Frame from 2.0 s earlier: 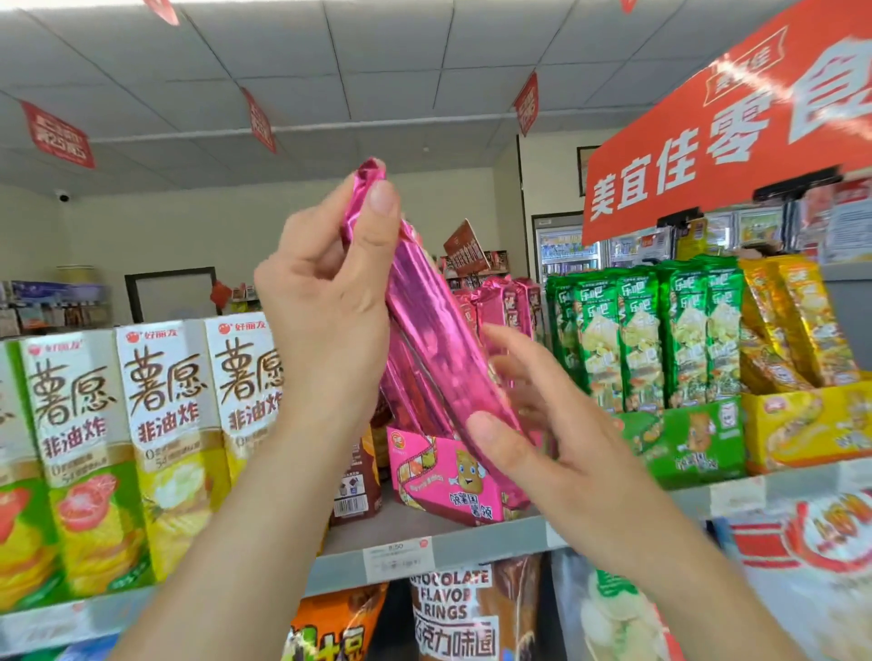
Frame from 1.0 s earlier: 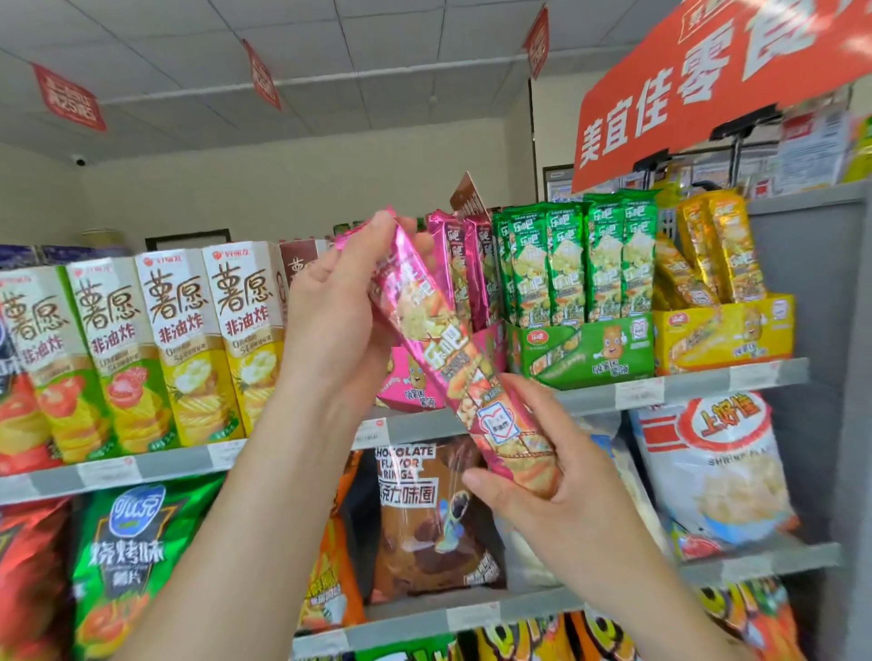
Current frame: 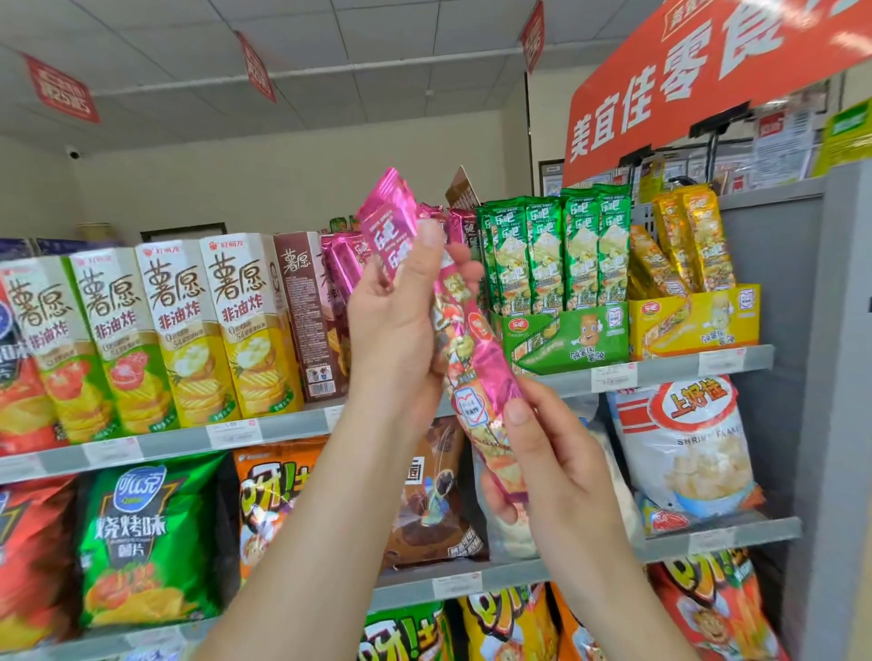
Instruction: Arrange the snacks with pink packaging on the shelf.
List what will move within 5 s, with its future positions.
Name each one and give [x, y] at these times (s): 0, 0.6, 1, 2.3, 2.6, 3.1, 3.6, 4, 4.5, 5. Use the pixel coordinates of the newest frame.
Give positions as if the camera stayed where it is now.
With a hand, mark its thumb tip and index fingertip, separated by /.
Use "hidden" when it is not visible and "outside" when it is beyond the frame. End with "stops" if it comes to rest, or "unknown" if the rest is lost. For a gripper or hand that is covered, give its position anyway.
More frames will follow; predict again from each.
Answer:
pink foil snack pack: [459, 341] [450, 312] [450, 322] [479, 334] [433, 177] [383, 183] [411, 266] [411, 280] [417, 285] [418, 292]
left hand: [441, 232]/[445, 238] [480, 313]/[435, 310] [447, 314]/[464, 319] [489, 392]/[492, 311] [406, 240]/[394, 206] [382, 233]/[391, 207] [385, 263]/[385, 263] [382, 263]/[385, 231] [371, 235]/[369, 244] [373, 200]/[376, 208]
right hand: [510, 408]/[473, 385] [498, 411]/[490, 367] [475, 460]/[490, 418] [467, 267]/[500, 152] [437, 113]/[449, 64] [366, 134]/[366, 96] [389, 229]/[399, 189] [387, 260]/[393, 211] [405, 233]/[394, 212] [399, 235]/[397, 245]

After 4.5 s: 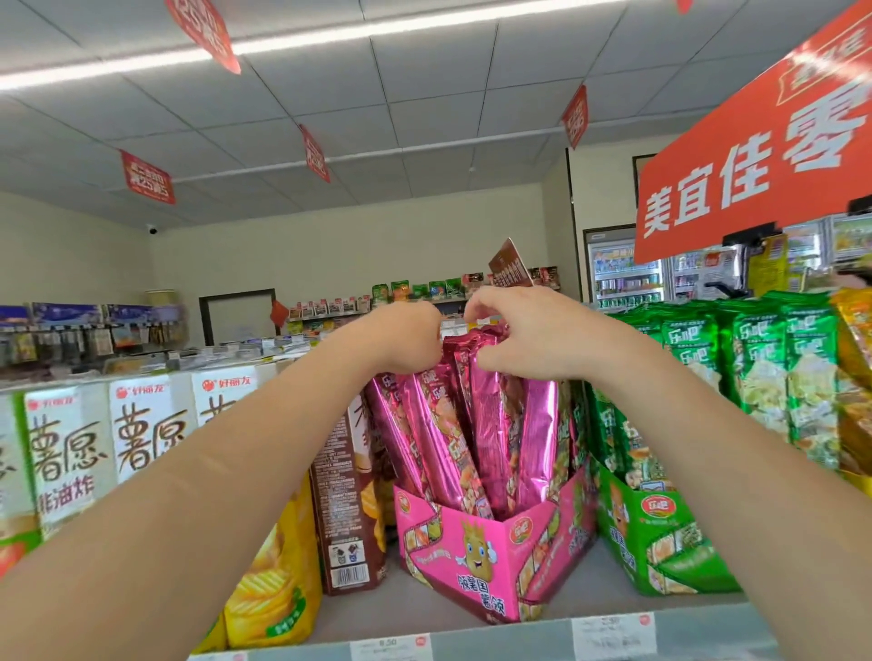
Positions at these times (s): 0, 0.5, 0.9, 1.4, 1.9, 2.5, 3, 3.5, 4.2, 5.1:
pink foil snack pack: hidden [437, 335] [380, 256] [316, 240] [453, 407] outside outside outside [359, 631] [376, 582]
left hand: [425, 344]/[423, 354] [431, 302]/[433, 310] [315, 148]/[315, 159] [150, 133]/[162, 138] [365, 262]/[386, 249] [375, 437]/[423, 424] [394, 530]/[433, 455] outside/[508, 637] outside/[459, 620] [361, 499]/[406, 491]
right hand: [475, 351]/[459, 319] [466, 351]/[461, 359] [454, 331]/[467, 352] [454, 328]/[440, 287] [552, 482]/[519, 419] outside outside outside outside outside

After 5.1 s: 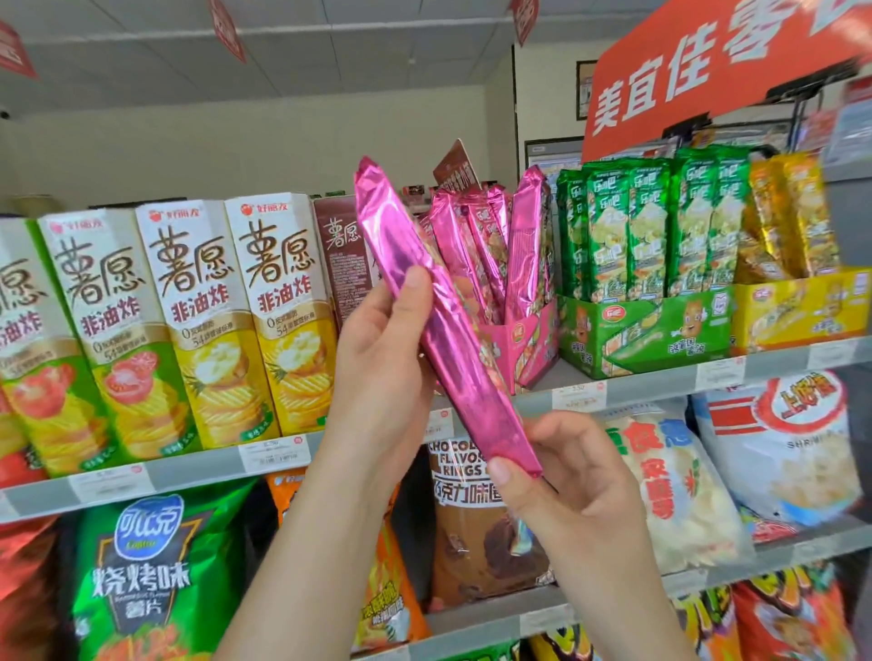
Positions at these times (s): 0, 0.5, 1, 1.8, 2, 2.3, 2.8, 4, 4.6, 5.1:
pink foil snack pack: [447, 324] [431, 324] [423, 192] [493, 248] [493, 252] [492, 261] hidden hidden hidden hidden
pink foil snack pack: hidden hidden hidden hidden hidden hidden hidden [512, 186] [545, 140] [545, 240]
pink cardboard display box: [518, 349] [518, 349] [518, 349] [518, 349] [496, 368] [491, 369] [552, 359] [514, 363] stops
left hand: [424, 277]/[453, 277] [387, 268]/[440, 261] [460, 204]/[424, 170] [529, 294]/[490, 261] [534, 304]/[482, 289] [509, 321]/[481, 335] [547, 331]/[534, 333] [414, 244]/[442, 175] [437, 260]/[471, 251] [523, 356]/[497, 297]
right hand: [489, 480]/[521, 448] [509, 461]/[512, 449] [541, 357]/[537, 359] [525, 268]/[516, 227] [524, 283]/[514, 249] [504, 312]/[521, 273] [566, 279]/[560, 232] [500, 185]/[509, 192] [534, 158]/[532, 154] [603, 231]/[572, 192]

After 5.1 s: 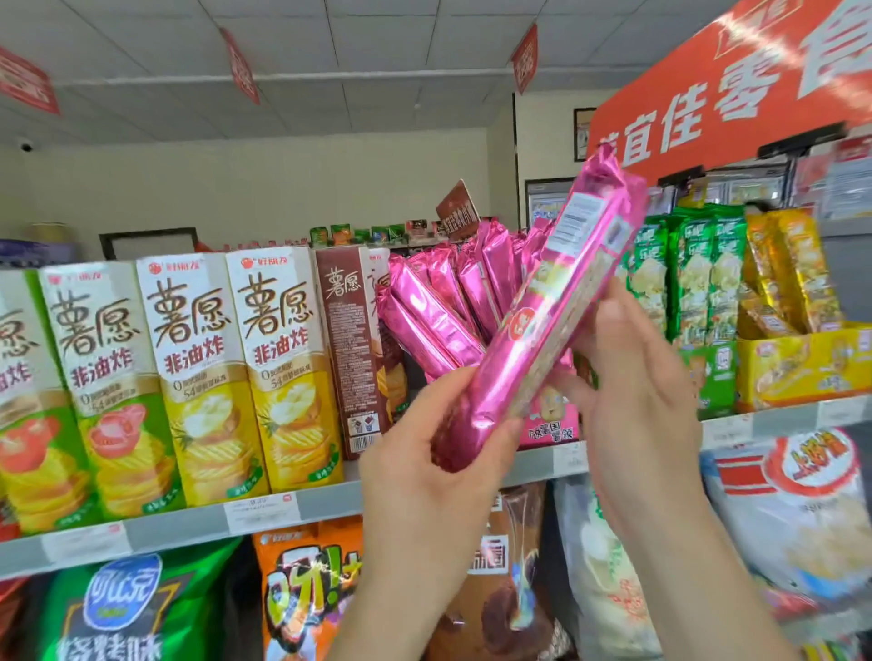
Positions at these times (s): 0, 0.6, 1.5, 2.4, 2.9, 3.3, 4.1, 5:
pink foil snack pack: [545, 307] [511, 421] [453, 500] [482, 492] [460, 488] [419, 444] [400, 387] [361, 256]
left hand: [523, 424]/[496, 361] [545, 516]/[487, 424] [400, 366]/[421, 372] [410, 340]/[421, 359] [392, 382]/[401, 357] [348, 332]/[356, 323] [419, 345]/[349, 243] [363, 198]/[289, 115]
right hand: [603, 302]/[571, 262] [508, 445]/[523, 381] [469, 587]/[490, 483] [583, 560]/[533, 514] [582, 572]/[509, 511] [499, 597]/[499, 508] [498, 549]/[488, 521] [470, 337]/[467, 316]

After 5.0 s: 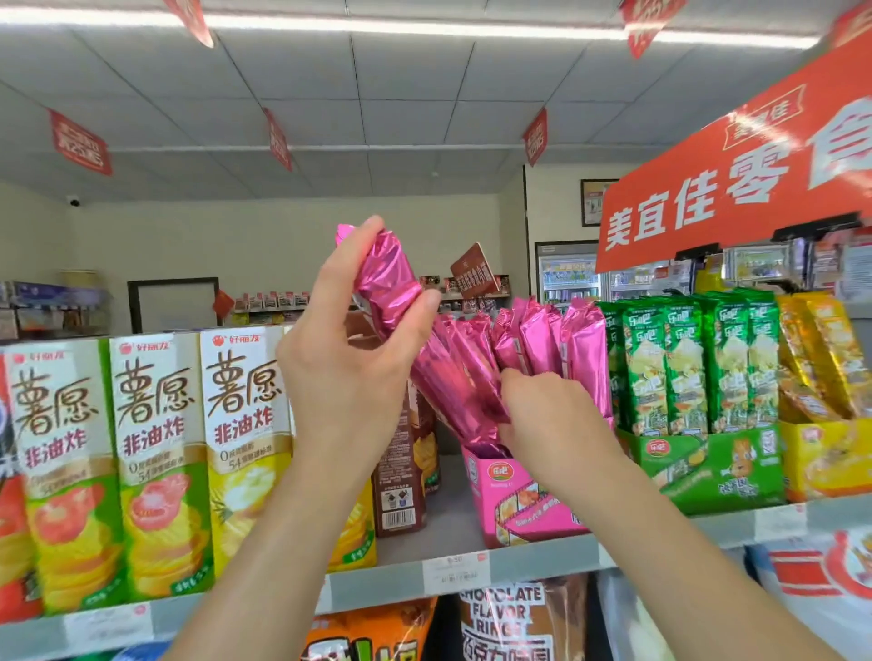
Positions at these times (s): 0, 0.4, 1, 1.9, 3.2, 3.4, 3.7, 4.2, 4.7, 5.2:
pink foil snack pack: [425, 341] [489, 346] [518, 372] [530, 382] hidden hidden hidden hidden hidden hidden
pink foil snack pack: hidden hidden hidden [476, 398] [518, 470] [544, 507] [598, 536] [732, 659] outside outside
left hand: [431, 288]/[370, 216] [513, 312]/[472, 242] [481, 321]/[491, 271] [483, 373]/[478, 358] [470, 372]/[454, 385] [455, 384]/[473, 425] [516, 428]/[523, 418] [588, 505]/[594, 479] [600, 548]/[617, 507] [803, 639]/[749, 587]
right hand: [509, 410]/[506, 389] [513, 432]/[553, 319] [497, 372]/[506, 288] [497, 360]/[511, 284] [577, 522]/[544, 459] [609, 553]/[567, 487] [684, 621]/[611, 568] outside outside outside

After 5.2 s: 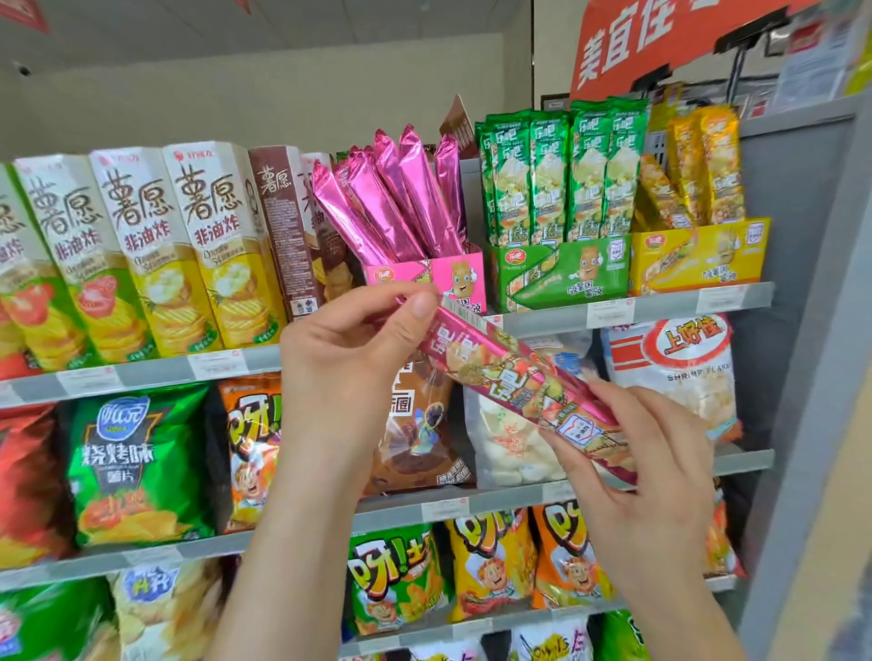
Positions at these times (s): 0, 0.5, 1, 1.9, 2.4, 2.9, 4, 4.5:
pink foil snack pack: [515, 384] [544, 388] [501, 400] [509, 400] [441, 353] [397, 278] [236, 197] [262, 122]
left hand: [432, 299]/[436, 288] [446, 333]/[447, 321] [383, 303]/[384, 315] [402, 342]/[398, 318] [313, 250]/[339, 263] [388, 249]/[378, 235] [241, 149]/[219, 161] [283, 108]/[206, 59]
right hand: [557, 431]/[597, 380] [617, 430]/[643, 386] [540, 471]/[564, 431] [673, 412]/[600, 400] [581, 429]/[549, 386] [522, 374]/[489, 379] [311, 208]/[323, 173] [353, 188]/[360, 153]

